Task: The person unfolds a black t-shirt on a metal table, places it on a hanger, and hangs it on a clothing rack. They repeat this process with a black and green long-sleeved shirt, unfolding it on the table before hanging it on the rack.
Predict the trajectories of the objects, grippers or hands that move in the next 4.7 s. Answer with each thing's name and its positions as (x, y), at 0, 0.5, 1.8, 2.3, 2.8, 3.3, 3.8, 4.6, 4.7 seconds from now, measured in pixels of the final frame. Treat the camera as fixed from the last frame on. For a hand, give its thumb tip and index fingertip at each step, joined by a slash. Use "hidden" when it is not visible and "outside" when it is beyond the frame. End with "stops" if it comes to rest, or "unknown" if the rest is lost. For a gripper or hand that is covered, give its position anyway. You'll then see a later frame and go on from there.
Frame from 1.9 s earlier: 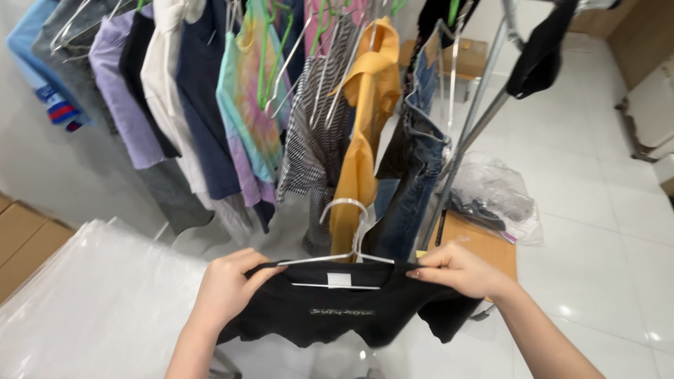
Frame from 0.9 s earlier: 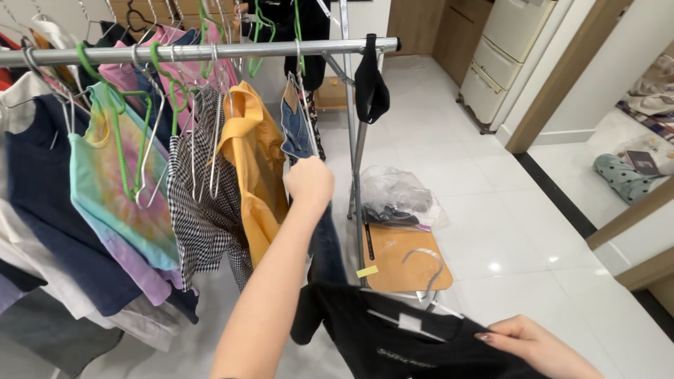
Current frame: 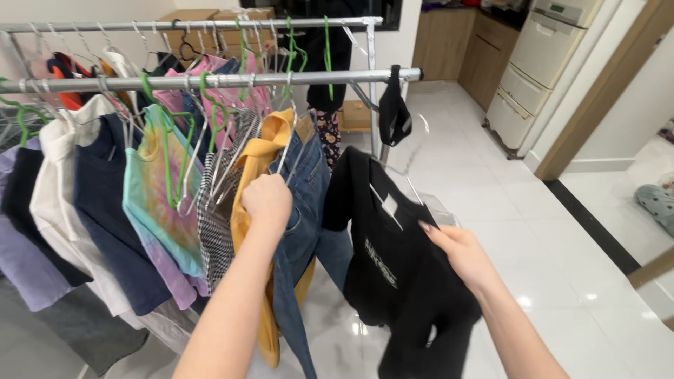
black t-shirt on wire hanger: (395, 268) (351, 211) (366, 265) (366, 265) hidden hidden hidden hidden hidden
blue jeans on hanger: (300, 216) (303, 214) outside outside outside hidden hidden hidden hidden
left hand: (272, 185)/(276, 194) (277, 188)/(282, 196) outside outside outside outside outside unknown
right hand: (424, 228)/(424, 242) (346, 139)/(347, 150) outside/(194, 354) outside outside outside outside unknown

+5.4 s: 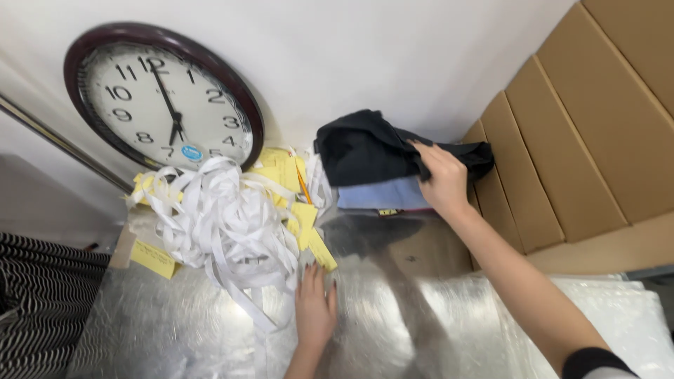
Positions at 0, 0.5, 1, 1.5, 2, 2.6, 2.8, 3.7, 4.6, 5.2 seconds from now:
black and green collared shirt: (390, 153) (408, 356) (395, 343) (393, 342) (383, 355) (347, 337) (352, 366) (374, 370) (378, 369) (397, 376)
left hand: (331, 286)/(323, 267) (360, 372)/(343, 346) outside/(388, 350) (382, 371)/(384, 342) (339, 318)/(342, 315) (291, 338)/(283, 344) outside (336, 375)/(320, 343) outside/(307, 352) outside/(324, 349)
right hand: (424, 163)/(409, 142) outside/(399, 360) (436, 358)/(436, 351) (428, 355)/(431, 344) (431, 349)/(443, 332) (419, 340)/(422, 343) (430, 336)/(434, 331) (464, 373)/(460, 327) (489, 368)/(489, 340) outside

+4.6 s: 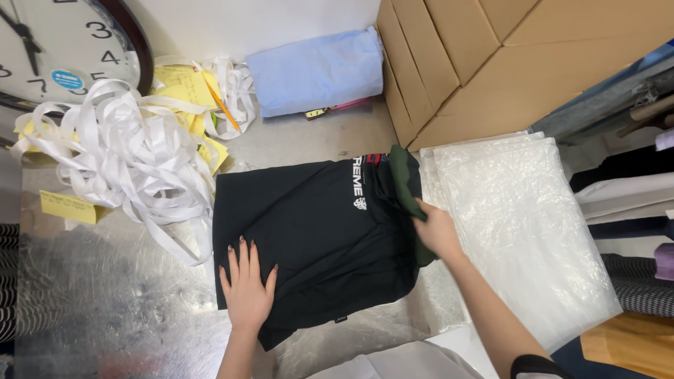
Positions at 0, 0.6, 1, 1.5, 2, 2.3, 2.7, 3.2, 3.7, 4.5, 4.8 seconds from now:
black and green collared shirt: (321, 242) (339, 244) (348, 241) (358, 237) (363, 232) (364, 231) (365, 234) (370, 231) (365, 233) (398, 238) (394, 233)
left hand: (275, 268)/(252, 243) (292, 260)/(271, 239) (339, 223)/(327, 200) (339, 224)/(327, 198) (340, 223)/(327, 197) (340, 223)/(327, 197) (341, 223)/(328, 197) (340, 223)/(328, 198) (352, 214)/(342, 200) (382, 145)/(377, 145) (354, 118)/(345, 132)
right hand: (416, 219)/(415, 198) (486, 219)/(487, 215) (443, 235)/(459, 212) (533, 225)/(541, 229) (450, 204)/(462, 186) (445, 206)/(457, 188) (426, 230)/(430, 213) (478, 190)/(475, 179) (485, 188)/(480, 186) (577, 300)/(561, 298) (554, 297)/(562, 324)

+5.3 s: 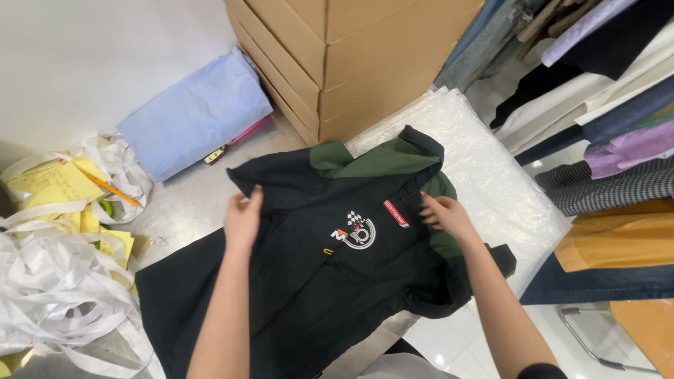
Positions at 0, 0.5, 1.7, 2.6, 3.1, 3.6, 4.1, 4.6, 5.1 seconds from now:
black and green collared shirt: (316, 258) (318, 265) (328, 316) (300, 293) (292, 269) (302, 256) (339, 243) (354, 237) (354, 249)
left hand: (261, 186)/(248, 197) (258, 305)/(232, 291) (192, 327)/(183, 338) (243, 285)/(212, 265) (242, 281)/(217, 268) (389, 172)/(372, 173) (369, 164)/(364, 167) (372, 151)/(350, 131) (330, 144)/(326, 143)
right hand: (422, 194)/(424, 205) (340, 299)/(337, 283) outside (359, 234)/(356, 221) (370, 156)/(380, 141) (416, 162)/(427, 157) (409, 160)/(411, 161) (419, 176)/(426, 177) (432, 170)/(436, 171)

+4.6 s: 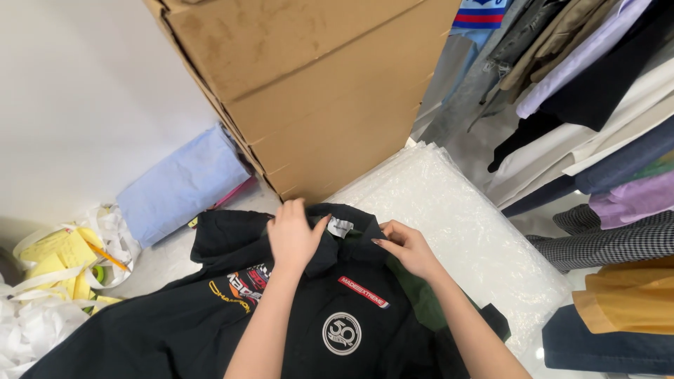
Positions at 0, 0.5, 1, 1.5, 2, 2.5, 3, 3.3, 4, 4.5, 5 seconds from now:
black and green collared shirt: (305, 311) (297, 328) outside outside outside outside hidden outside outside outside outside
left hand: (325, 220)/(303, 202) (276, 219)/(271, 219) (254, 308)/(242, 304) outside outside unknown
right hand: (379, 242)/(385, 244) (386, 239)/(391, 240) (402, 260)/(409, 261) outside outside outside outside outside outside outside outside

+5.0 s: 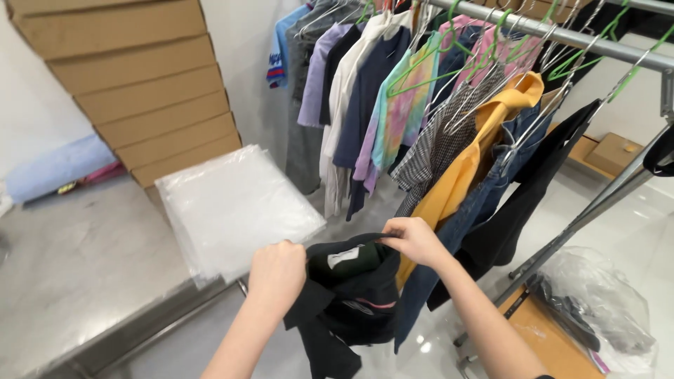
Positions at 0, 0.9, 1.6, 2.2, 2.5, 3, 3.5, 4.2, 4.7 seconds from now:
black and green collared shirt: (348, 295) (359, 197) (341, 196) (340, 212) (348, 230) (361, 253) (378, 249) (379, 235) (374, 233)
green plastic hanger: (432, 65) (431, 53) (424, 67) (452, 156) (477, 207) (477, 224) (432, 221) (431, 213) (415, 184)
left hand: (297, 259)/(293, 264) (341, 183)/(342, 186) (339, 162)/(334, 165) (333, 170)/(331, 174) (334, 181)/(334, 187) (345, 186)/(342, 193) (396, 201)/(392, 204) (412, 202)/(405, 200) (390, 182)/(382, 186)
right hand: (379, 242)/(381, 240) (408, 65)/(423, 71) (417, 80)/(418, 76) (490, 186)/(477, 186) (533, 243)/(513, 242) (537, 254)/(513, 259) (479, 251)/(466, 248) (468, 241)/(458, 238) (490, 234)/(478, 238)

